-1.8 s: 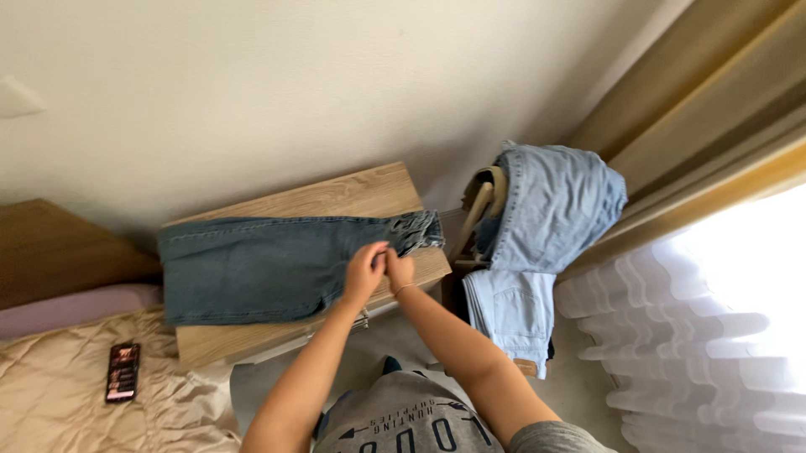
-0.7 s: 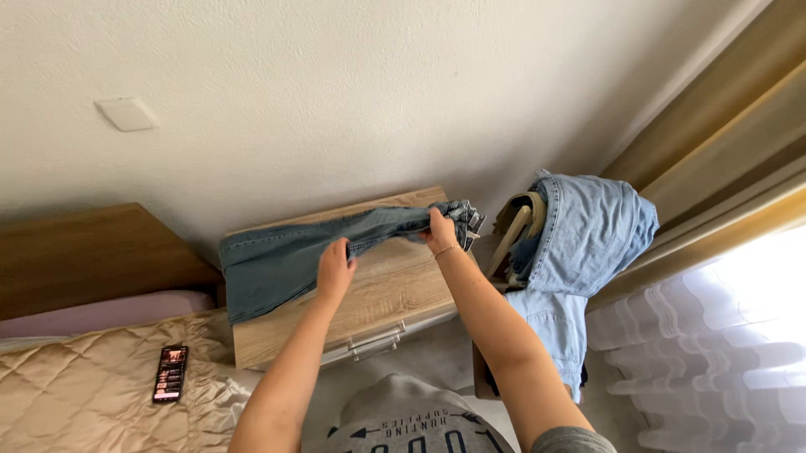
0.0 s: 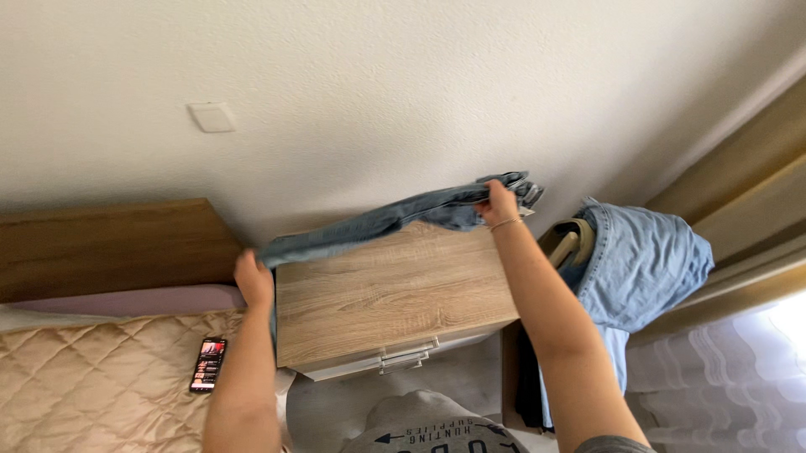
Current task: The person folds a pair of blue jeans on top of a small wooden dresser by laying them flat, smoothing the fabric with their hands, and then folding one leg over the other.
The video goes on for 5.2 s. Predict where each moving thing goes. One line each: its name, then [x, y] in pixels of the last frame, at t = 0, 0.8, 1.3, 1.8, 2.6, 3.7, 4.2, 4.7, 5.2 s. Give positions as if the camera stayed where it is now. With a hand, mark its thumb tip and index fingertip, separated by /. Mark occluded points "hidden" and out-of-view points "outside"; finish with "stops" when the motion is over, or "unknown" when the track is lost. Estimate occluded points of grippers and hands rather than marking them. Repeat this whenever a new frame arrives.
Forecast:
dark blue jeans: [371, 224] [365, 211] [346, 200] [363, 281] [368, 271] [367, 267] [361, 273] [363, 268] [370, 269]
left hand: [259, 262]/[253, 253] [211, 239]/[211, 229] [173, 242]/[181, 222] [241, 340]/[230, 328] [282, 316]/[252, 311] [421, 305]/[411, 289] [412, 313]/[413, 303] [384, 281]/[383, 269] [358, 271]/[352, 249]
right hand: [485, 180]/[489, 184] [522, 162]/[526, 170] [502, 174]/[500, 169] [487, 277]/[491, 273] [499, 247]/[515, 242] [477, 221]/[490, 231] [479, 224]/[489, 221] [386, 277]/[377, 266] [432, 255]/[439, 235]

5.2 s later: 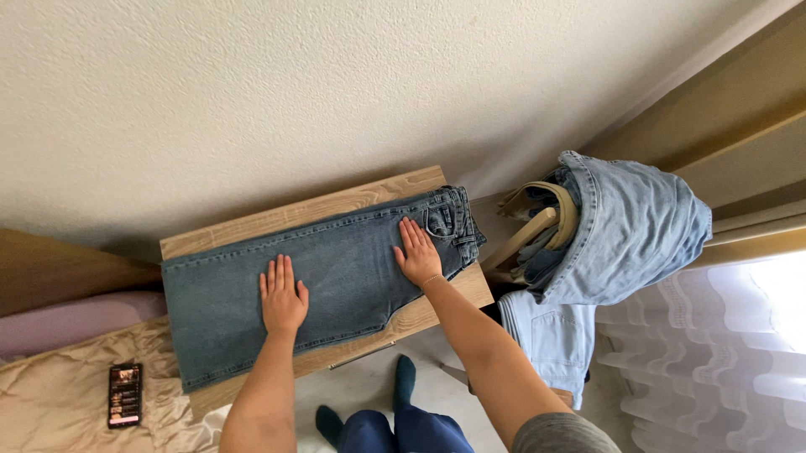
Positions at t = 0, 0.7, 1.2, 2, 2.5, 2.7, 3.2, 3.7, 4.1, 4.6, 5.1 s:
left hand: [301, 283]/[288, 256] [297, 281]/[287, 254] [289, 235]/[280, 236] [274, 234]/[271, 231] [357, 264]/[359, 241] [303, 265]/[296, 241] [287, 281]/[276, 255] [286, 283]/[276, 256] [287, 283]/[278, 254] [288, 281]/[279, 255] [397, 283]/[394, 257]
right hand: [394, 248]/[400, 222] [379, 249]/[384, 223] [387, 252]/[393, 229] [388, 255]/[394, 231] [389, 254]/[395, 229] [388, 255]/[394, 229] [358, 269]/[349, 243] [410, 233]/[427, 208] [383, 274]/[387, 247] [426, 255]/[427, 232] [422, 252]/[421, 229]

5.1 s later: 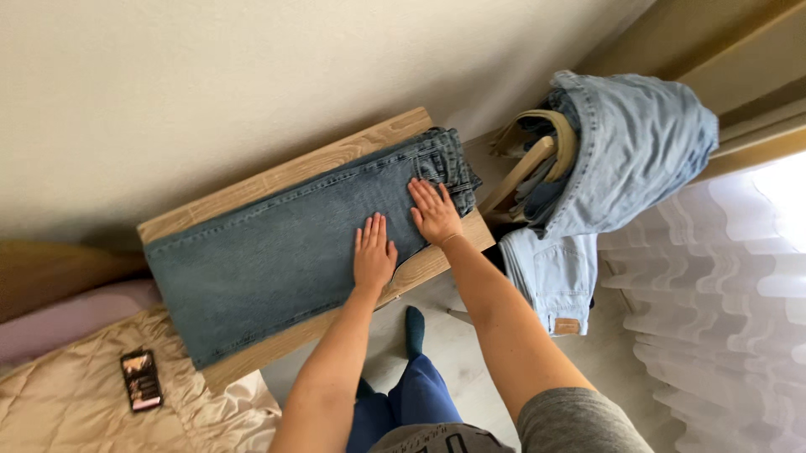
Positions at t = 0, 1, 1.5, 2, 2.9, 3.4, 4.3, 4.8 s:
dark blue jeans: [302, 245] [302, 253] [306, 244] [303, 259] [297, 253] [298, 252] [305, 259] [310, 267]
left hand: [390, 244]/[383, 217] [244, 294]/[227, 269] [269, 273]/[259, 250] [262, 269]/[249, 246] [259, 275]/[244, 249] [257, 271]/[242, 246] [397, 206]/[392, 184] [341, 221]/[326, 197]
right hand: [411, 208]/[408, 183] [414, 206]/[407, 181] [398, 190]/[412, 163] [292, 243]/[278, 219] [389, 178]/[395, 151] [385, 202]/[382, 175] [404, 185]/[397, 158] [407, 189]/[401, 161]

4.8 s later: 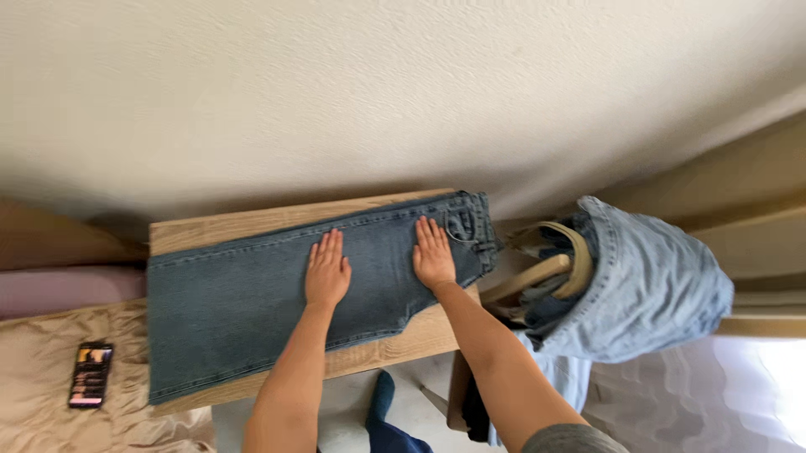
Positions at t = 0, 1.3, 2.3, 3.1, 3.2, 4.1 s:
left hand: [345, 260]/[339, 234] [318, 294]/[304, 268] [184, 327]/[159, 305] [180, 333]/[152, 310] [179, 333]/[152, 311] [172, 339]/[145, 314]
right hand: [416, 248]/[418, 221] [416, 248]/[419, 221] [408, 253]/[426, 232] [201, 301]/[199, 272] [230, 284]/[230, 255] [410, 248]/[424, 224]

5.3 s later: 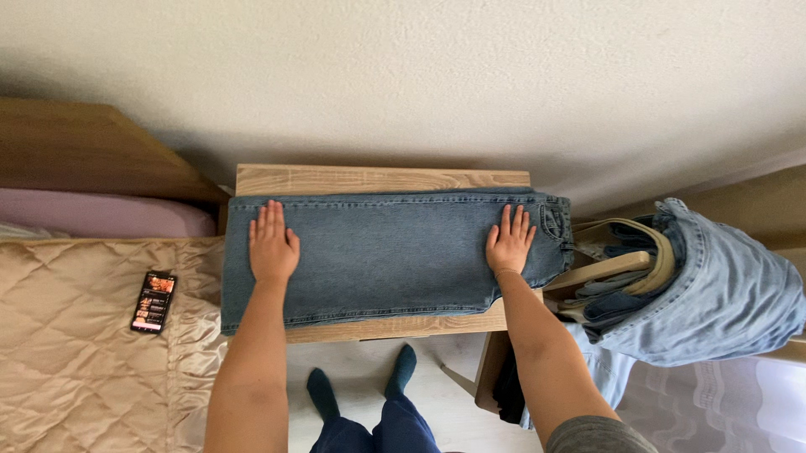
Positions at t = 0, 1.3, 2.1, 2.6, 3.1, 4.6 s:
dark blue jeans: [380, 254] [382, 256] [382, 241] [368, 226] [372, 243] [377, 249]
left hand: [289, 232]/[278, 204] [298, 334]/[267, 286] [250, 284]/[251, 266] [282, 262]/[284, 253] [290, 292]/[300, 269] [419, 254]/[425, 234]
right hand: [494, 227]/[506, 204] [345, 302]/[351, 272] [466, 286]/[471, 268] [492, 261]/[492, 252] [516, 278]/[516, 271] [471, 250]/[487, 228]

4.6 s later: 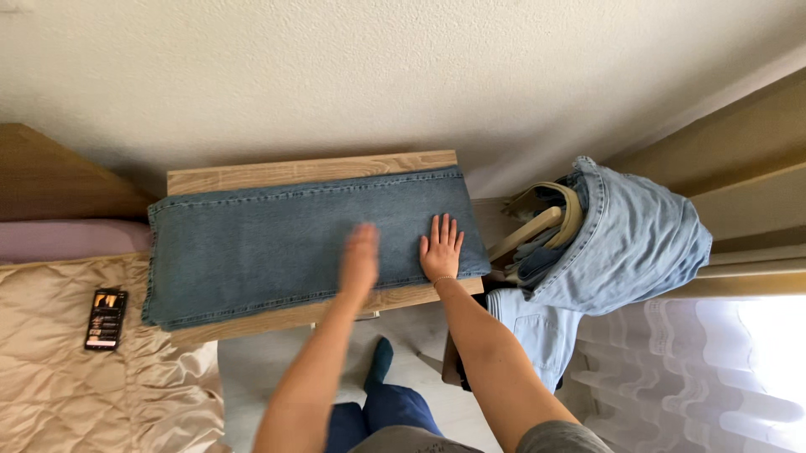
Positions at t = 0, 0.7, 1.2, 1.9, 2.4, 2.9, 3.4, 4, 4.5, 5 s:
dark blue jeans: [327, 248] [331, 245] [335, 244] [334, 254] [340, 251] [340, 246] [334, 253] [320, 252] [302, 262] [308, 260]
left hand: [369, 248]/[373, 227] [337, 252]/[326, 227] [214, 276]/[193, 256] [409, 232]/[408, 209] [337, 221]/[326, 195] [249, 236]/[230, 210] [196, 243]/[160, 225] [154, 293]/[158, 307] [126, 324]/[123, 318] [126, 313]/[109, 292]
right hand: [422, 238]/[434, 215] [431, 244]/[439, 219] [434, 244]/[442, 220] [416, 227]/[423, 204] [421, 229]/[426, 204] [423, 229]/[427, 203] [420, 232]/[424, 206] [336, 255]/[346, 229] [163, 322]/[162, 290] [128, 273]/[121, 250]

